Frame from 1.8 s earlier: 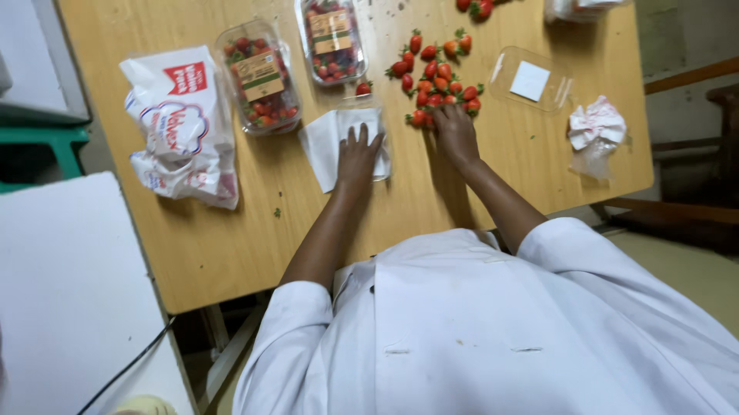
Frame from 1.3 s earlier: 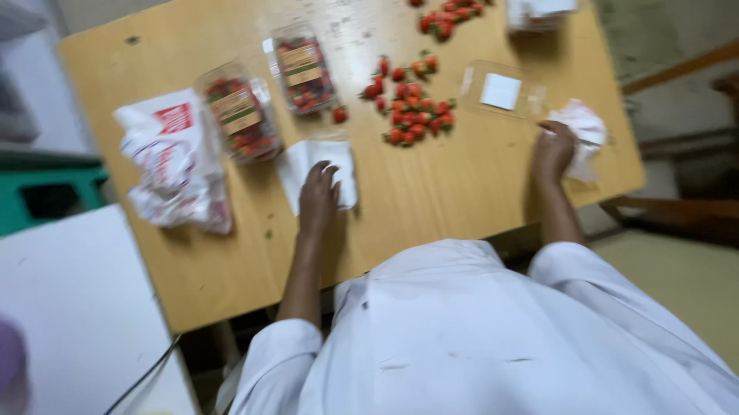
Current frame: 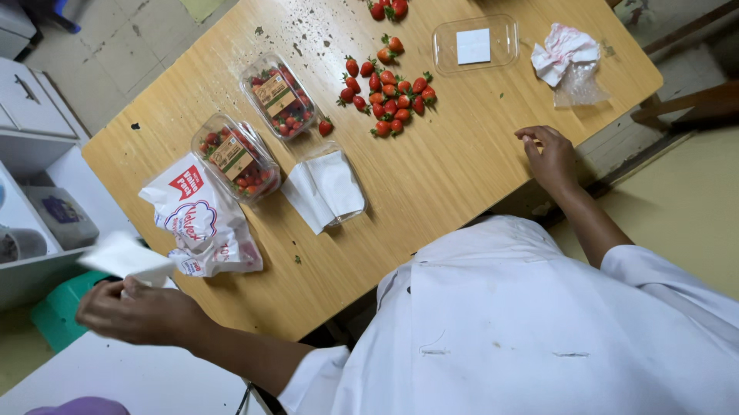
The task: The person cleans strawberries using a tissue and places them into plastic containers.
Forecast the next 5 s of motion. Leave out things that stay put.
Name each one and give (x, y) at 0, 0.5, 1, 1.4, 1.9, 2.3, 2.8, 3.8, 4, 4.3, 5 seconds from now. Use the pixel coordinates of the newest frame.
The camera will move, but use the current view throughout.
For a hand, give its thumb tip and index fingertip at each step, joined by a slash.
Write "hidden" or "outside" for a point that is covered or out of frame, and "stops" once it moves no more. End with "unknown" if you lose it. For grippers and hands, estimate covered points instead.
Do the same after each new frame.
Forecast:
white wiping tissue: (127, 258) (462, 179) (477, 151) (429, 158) (461, 144) (443, 165) (486, 108) (466, 139) (457, 147) (450, 156) (441, 169)
red strawberry: (382, 128) (382, 128) (383, 136) hidden hidden hidden hidden (317, 193) stops
red strawberry: hidden hidden hidden (396, 135) (396, 135) (396, 135) (396, 135) hidden hidden hidden (430, 165)
left hand: (157, 267)/(154, 272) (452, 192)/(451, 164) (391, 144)/(381, 137) (452, 164)/(436, 147) (471, 162)/(457, 150) (447, 175)/(423, 164) (357, 167)/(342, 160) (463, 148)/(464, 144) (451, 161)/(454, 157) (437, 163)/(425, 149) (417, 180)/(399, 161)
right hand: (521, 142)/(514, 138) (464, 154)/(445, 137) (493, 133)/(484, 124) (449, 173)/(428, 155) (460, 120)/(459, 139) (444, 166)/(443, 165) (500, 87)/(486, 88) (470, 123)/(470, 128) (462, 132)/(458, 133) (461, 139)/(449, 128) (442, 151)/(431, 143)

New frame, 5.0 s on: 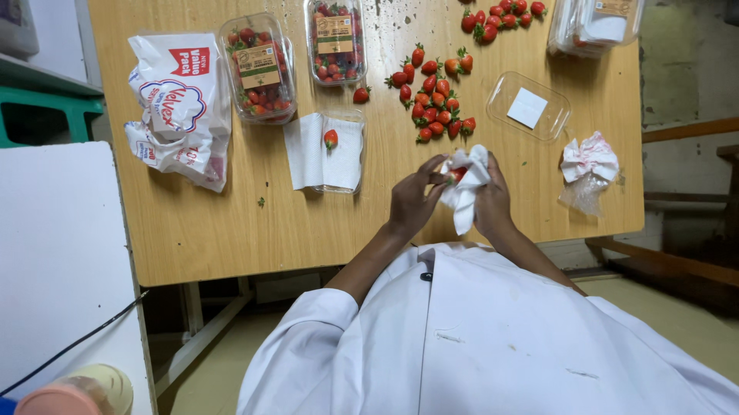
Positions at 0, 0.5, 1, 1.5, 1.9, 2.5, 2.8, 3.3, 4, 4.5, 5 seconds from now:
white wiping tissue: (465, 184) (521, 163) (525, 164) (519, 129) (464, 155) (472, 155) (463, 158) (478, 169) (509, 160) (489, 155) (467, 158)
red strawberry: (456, 175) (399, 163) (350, 153) stops
orange-red strawberry: (466, 62) (466, 62) (472, 59) (484, 113) (434, 131) (371, 153) (339, 165) stops
orange-red strawberry: (451, 67) (451, 67) hidden hidden hidden hidden (446, 155) hidden hidden (351, 131) (351, 131)
left hand: (444, 181)/(443, 154) (360, 153)/(368, 142) (472, 72)/(484, 62) (477, 112)/(484, 107) (466, 164)/(462, 138) (366, 167)/(355, 148) (432, 152)/(438, 139) (456, 171)/(461, 159) (381, 92)/(381, 81) (486, 172)/(486, 151) (470, 178)/(465, 173)
right hand: (476, 169)/(472, 157) (547, 157)/(531, 143) (558, 157)/(539, 146) (517, 144)/(523, 131) (476, 137)/(470, 140) (498, 146)/(481, 138) (471, 162)/(464, 144) (482, 153)/(475, 153) (539, 159)/(522, 145) (507, 158)/(490, 148) (482, 153)/(476, 157)

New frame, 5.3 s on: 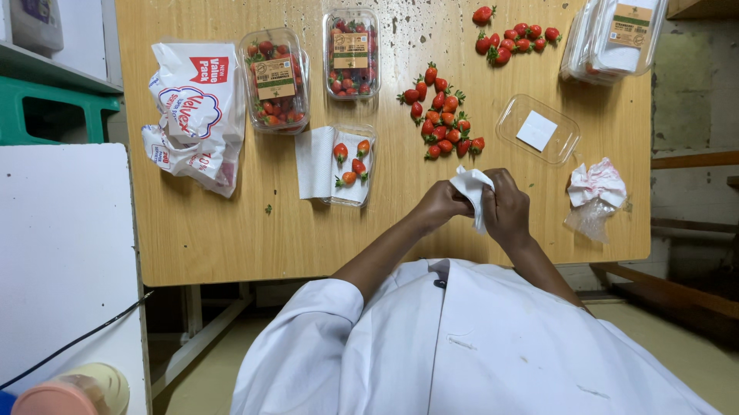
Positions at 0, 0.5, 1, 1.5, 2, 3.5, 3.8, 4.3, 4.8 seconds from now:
white wiping tissue: (472, 190) (462, 200) (512, 179) (515, 192) (503, 177) (473, 204) (463, 204) (453, 196) (449, 199)
red strawberry: (462, 148) (462, 148) (462, 148) hidden hidden hidden hidden hidden (371, 161)
left hand: (476, 207)/(474, 196) (470, 217)/(470, 201) (376, 156)/(376, 142) (481, 152)/(487, 147) (486, 180)/(490, 171) (458, 199)/(460, 181) (452, 199)/(453, 179) (442, 199)/(446, 184) (372, 165)/(371, 156)
right hand: (487, 186)/(477, 182) (474, 199)/(459, 183) (540, 180)/(522, 163) (550, 197)/(530, 174) (521, 191)/(517, 165) (487, 198)/(483, 192) (477, 199)/(473, 194) (466, 196)/(459, 191) (467, 201)/(459, 197)

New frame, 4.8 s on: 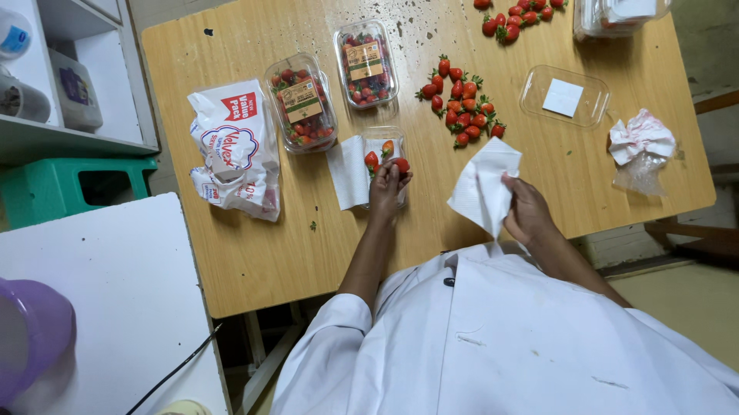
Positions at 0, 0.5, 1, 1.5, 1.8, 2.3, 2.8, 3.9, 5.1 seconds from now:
white wiping tissue: (485, 186) (523, 167) (555, 166) (522, 157) (527, 159) (505, 175) (538, 184) (610, 194) (541, 154)
red strawberry: (462, 138) (462, 138) hidden hidden hidden (427, 150) (386, 143) hidden hidden
left hand: (402, 168)/(399, 160) (409, 188)/(405, 178) (478, 147)/(470, 129) (509, 177)/(512, 172) (520, 180)/(520, 165) (437, 158)/(433, 145) (389, 146)/(389, 137) (507, 73)/(498, 59) (517, 175)/(512, 169)
right hand: (504, 183)/(494, 181) (545, 172)/(531, 161) (588, 172)/(570, 150) (528, 150)/(520, 153) (527, 158)/(524, 150) (525, 169)/(518, 162) (558, 181)/(552, 180) (635, 194)/(627, 193) (556, 145)/(547, 144)

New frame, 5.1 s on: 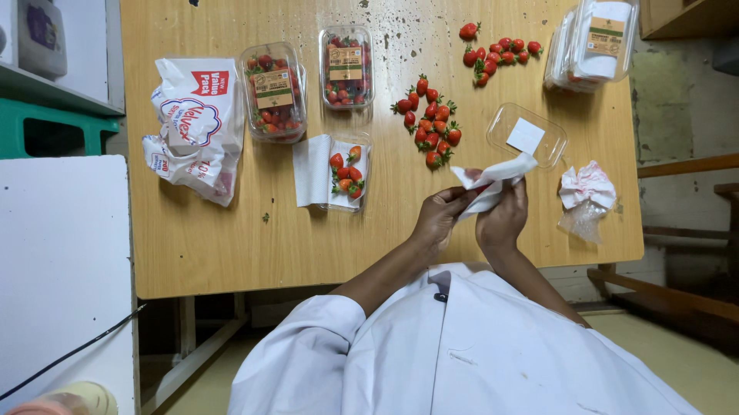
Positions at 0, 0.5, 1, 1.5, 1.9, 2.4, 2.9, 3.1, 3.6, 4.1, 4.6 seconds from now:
white wiping tissue: (493, 181) (465, 189) (460, 189) (503, 176) (470, 186) (506, 201) (510, 205) (516, 181) (474, 178) (491, 201) (499, 211)
red strawberry: hidden hidden hidden (478, 190) (437, 180) (395, 169) (360, 160) (360, 160) (360, 160) hidden hidden
red strawberry: (433, 159) (433, 159) (433, 159) (433, 159) (433, 159) (433, 159) (433, 152) (483, 186) (467, 186) (356, 150) (347, 153)
left hand: (471, 198)/(468, 192) (466, 204)/(470, 191) (465, 204)/(468, 184) (466, 196)/(467, 184) (463, 189)/(464, 176) (367, 167)/(363, 150) (446, 163)/(448, 150) (475, 186)/(477, 175) (466, 194)/(458, 173) (358, 170)/(359, 161) (361, 159)/(359, 143)
right hand: (507, 174)/(500, 172) (479, 180)/(468, 185) (478, 191)/(464, 180) (522, 169)/(506, 161) (477, 186)/(481, 170) (510, 199)/(517, 183) (523, 204)/(525, 194) (529, 198)/(526, 181) (478, 188)/(471, 172) (508, 198)/(508, 184) (517, 208)/(517, 195)

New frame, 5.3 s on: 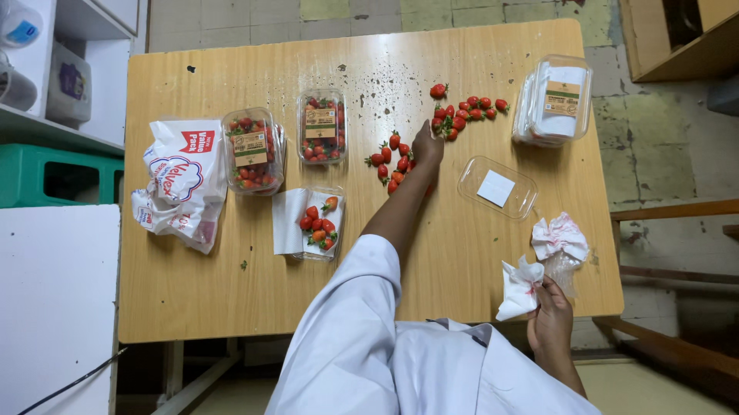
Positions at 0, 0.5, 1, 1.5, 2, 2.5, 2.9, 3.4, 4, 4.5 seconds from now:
white wiping tissue: (520, 288) (497, 260) (430, 223) (431, 228) (476, 231) (473, 236) (477, 250) (479, 241) (449, 231) (485, 222)
red strawberry: (386, 153) (386, 150) (402, 180) (425, 222) (447, 237) (407, 219) (372, 220) (332, 222) stops
red strawberry: (423, 190) (423, 190) (423, 190) (423, 190) (423, 190) (423, 190) (423, 190) (445, 196) (453, 212) (462, 229)
left hand: (437, 137)/(429, 124) (397, 159)/(392, 148) (443, 231)/(443, 222) (430, 228)/(430, 224) (440, 245)/(437, 240) (396, 227)/(392, 225) (362, 218)/(365, 210) (442, 200)/(441, 196) (459, 245)/(459, 241) (453, 239)/(455, 239)
right hand: (537, 286)/(537, 273) (517, 257)/(517, 248) (436, 233)/(426, 224) (453, 234)/(447, 230) (485, 215)/(473, 232) (500, 218)/(487, 236) (503, 233)/(490, 243) (492, 248)/(486, 243) (469, 219)/(459, 227) (493, 217)/(486, 215)

